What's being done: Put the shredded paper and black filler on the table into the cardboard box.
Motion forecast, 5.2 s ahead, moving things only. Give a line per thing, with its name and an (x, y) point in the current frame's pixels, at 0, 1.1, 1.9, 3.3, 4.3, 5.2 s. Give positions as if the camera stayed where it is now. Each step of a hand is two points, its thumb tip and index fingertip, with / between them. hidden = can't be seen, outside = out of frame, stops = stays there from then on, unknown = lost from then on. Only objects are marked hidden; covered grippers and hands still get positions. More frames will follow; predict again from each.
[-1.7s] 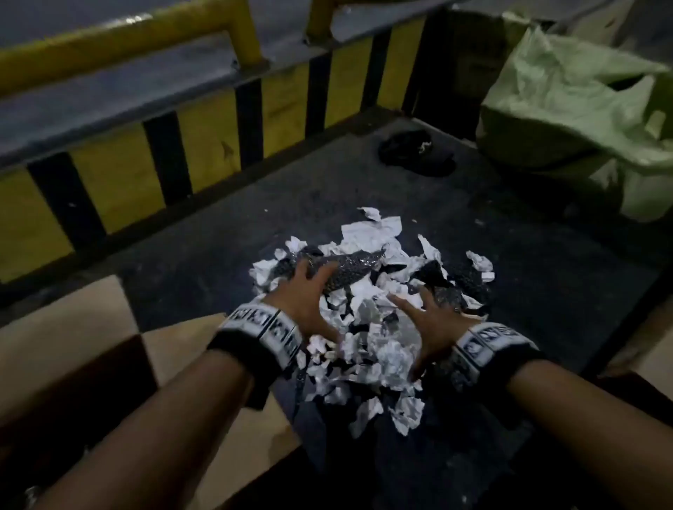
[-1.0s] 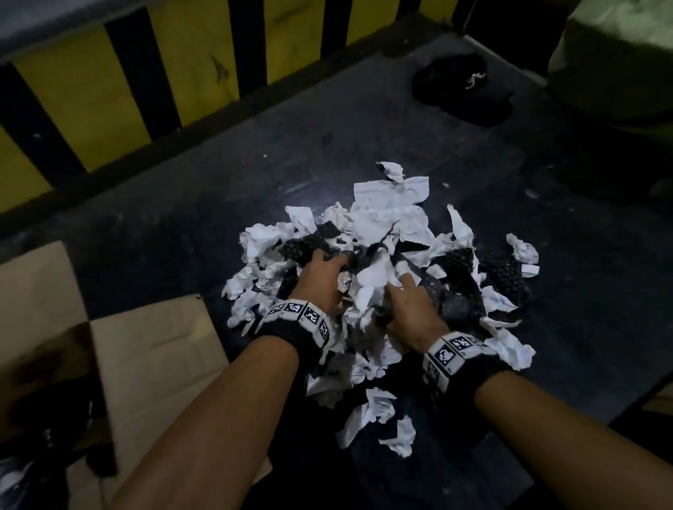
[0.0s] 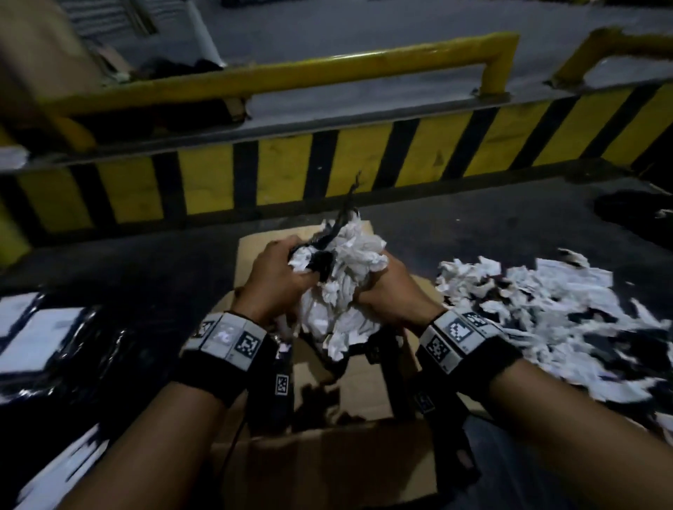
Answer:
bunch of shredded paper and black filler: (336, 282) (329, 357) hidden hidden hidden hidden
bunch of shredded paper and black filler: (547, 294) (547, 294) (543, 286) (524, 228) (318, 340) (320, 346)
left hand: (327, 271)/(319, 255) (320, 359)/(307, 339) (500, 292)/(483, 244) (507, 248)/(500, 233) (300, 379)/(294, 343) (310, 340)/(296, 337)
right hand: (347, 298)/(343, 259) (348, 344)/(347, 336) (582, 318)/(579, 266) (533, 245)/(534, 230) (355, 337)/(346, 307) (334, 330)/(333, 323)

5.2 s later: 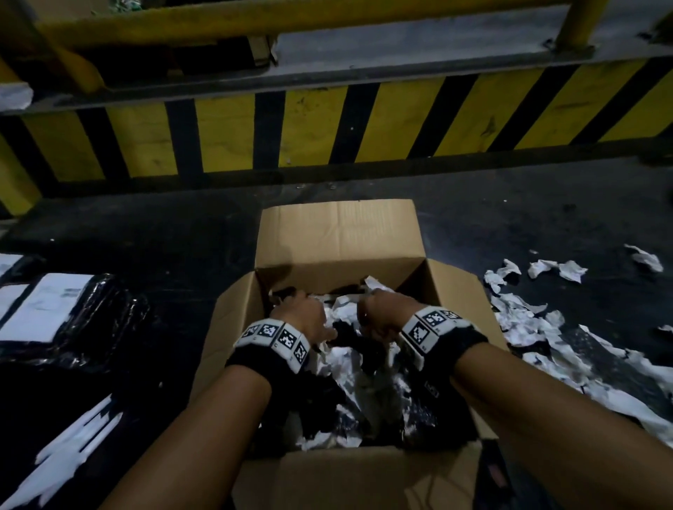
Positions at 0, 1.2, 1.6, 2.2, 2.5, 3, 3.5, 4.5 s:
bunch of shredded paper and black filler: (594, 363) (634, 386) (632, 383) (652, 378) (658, 382) (664, 377) (643, 364) (661, 370)
left hand: (337, 334)/(320, 327) (656, 386)/(606, 337) (647, 486)/(608, 372) (636, 368)/(602, 310) outside/(642, 354) outside/(651, 322) outside/(649, 347) outside/(632, 332)
right hand: (364, 326)/(362, 316) outside outside outside outside outside (669, 358)/outside outside

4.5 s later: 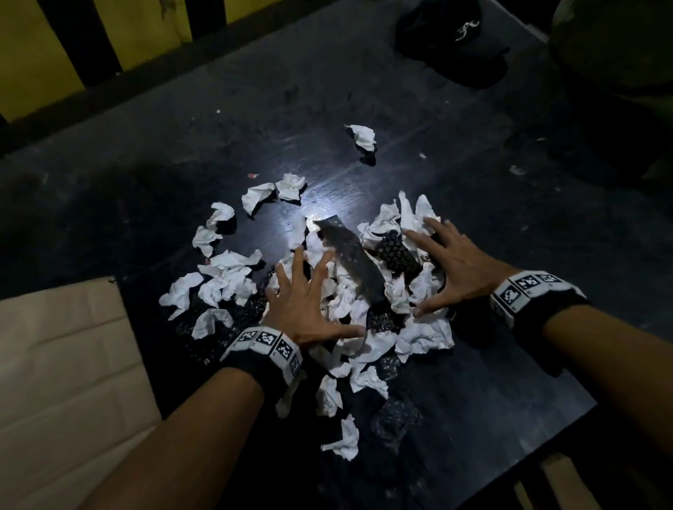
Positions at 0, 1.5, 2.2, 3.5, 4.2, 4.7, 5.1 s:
bunch of shredded paper and black filler: (370, 279) (262, 212) outside outside hidden hidden hidden
bunch of shredded paper and black filler: hidden (279, 357) (279, 357) (279, 357) (315, 359) (328, 292) (326, 279)
left hand: (366, 334)/(332, 251) (231, 225)/(240, 172) outside outside (306, 408)/(282, 351) (300, 301)/(286, 260) (282, 286)/(257, 262)
right hand: (416, 316)/(403, 231) (270, 238)/(284, 220) outside outside (353, 473)/(384, 386) (359, 311)/(363, 270) (352, 287)/(372, 239)

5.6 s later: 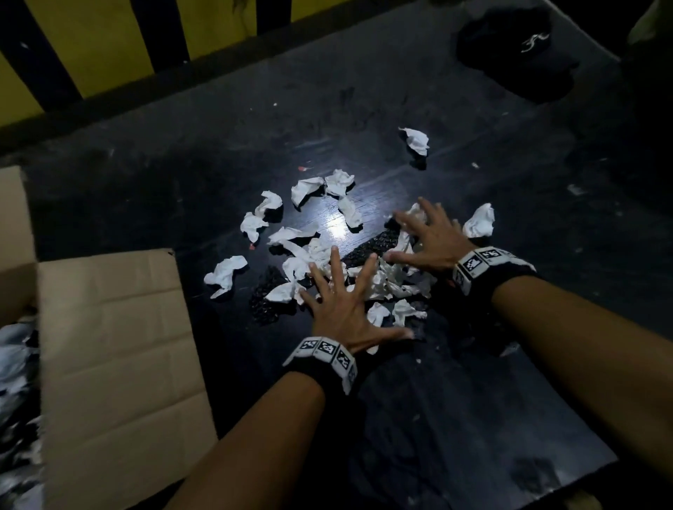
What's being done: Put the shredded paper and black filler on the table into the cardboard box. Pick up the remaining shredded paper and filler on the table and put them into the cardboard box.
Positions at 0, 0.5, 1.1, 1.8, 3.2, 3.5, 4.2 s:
bunch of shredded paper and black filler: (368, 273) (358, 271) (354, 277) outside outside outside hidden
left hand: (410, 331)/(371, 255) (367, 293)/(338, 242) (342, 279)/(347, 266) outside outside outside unknown
right hand: (385, 257)/(392, 213) (367, 316)/(375, 243) (370, 293)/(368, 269) outside (34, 462)/(51, 425) outside unknown

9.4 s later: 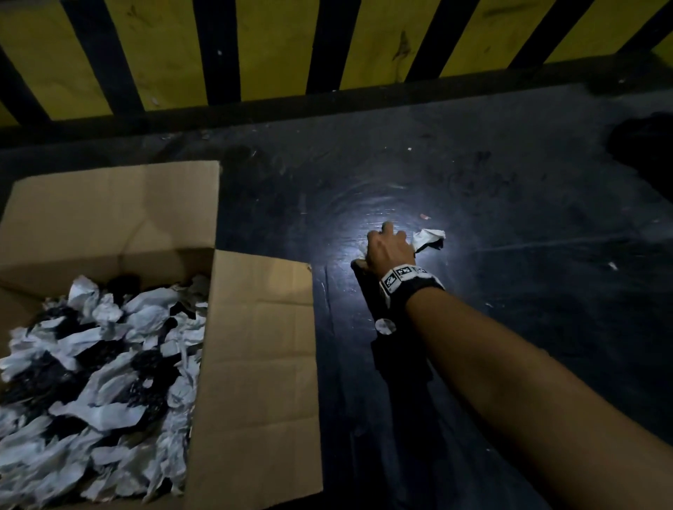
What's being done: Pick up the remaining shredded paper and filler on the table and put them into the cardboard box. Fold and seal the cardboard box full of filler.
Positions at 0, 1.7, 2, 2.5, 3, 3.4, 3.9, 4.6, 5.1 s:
cardboard box: (142, 352) (142, 352) (142, 352) (142, 352) (117, 379) (91, 408) (61, 428) outside outside

